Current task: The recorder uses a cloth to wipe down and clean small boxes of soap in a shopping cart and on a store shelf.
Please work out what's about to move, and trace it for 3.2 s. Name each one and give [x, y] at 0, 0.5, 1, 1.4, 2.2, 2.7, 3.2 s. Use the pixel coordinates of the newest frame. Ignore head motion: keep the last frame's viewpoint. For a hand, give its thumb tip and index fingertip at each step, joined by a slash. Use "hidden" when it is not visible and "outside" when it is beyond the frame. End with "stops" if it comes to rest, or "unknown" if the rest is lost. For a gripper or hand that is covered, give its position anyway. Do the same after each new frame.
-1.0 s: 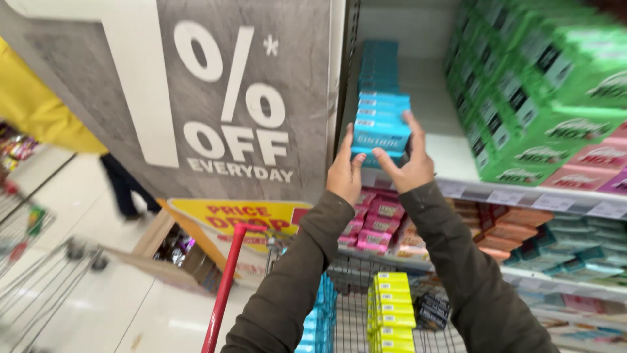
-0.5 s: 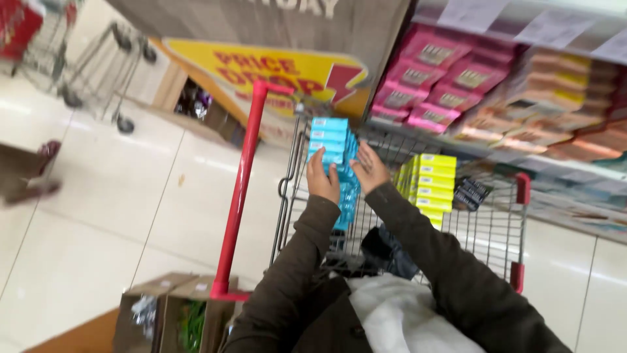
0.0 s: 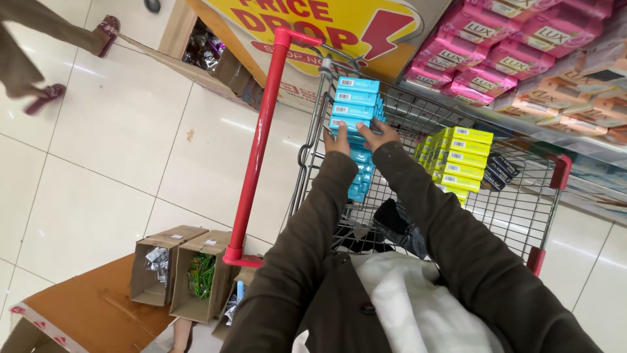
blue Cinthol soap multipack: [355, 106] [351, 118] [386, 204] [387, 203] [387, 188] [409, 201] [406, 207]
blue Cinthol soap multipack: [370, 116] [364, 102] stops
dark grey cloth: [398, 225] [398, 225] [410, 233] [411, 222] [433, 171] [456, 188] [413, 203]
left hand: [343, 122]/[332, 121] [343, 139]/[331, 135] [377, 190]/[381, 192] [378, 190]/[383, 198] [386, 177]/[397, 182] [399, 189]/[416, 182] [399, 183]/[420, 190]
right hand: [359, 124]/[374, 119] [366, 136]/[371, 130] [421, 198]/[408, 208] [414, 226]/[419, 220] [414, 206]/[421, 203] [464, 207]/[467, 193] [429, 216]/[432, 200]

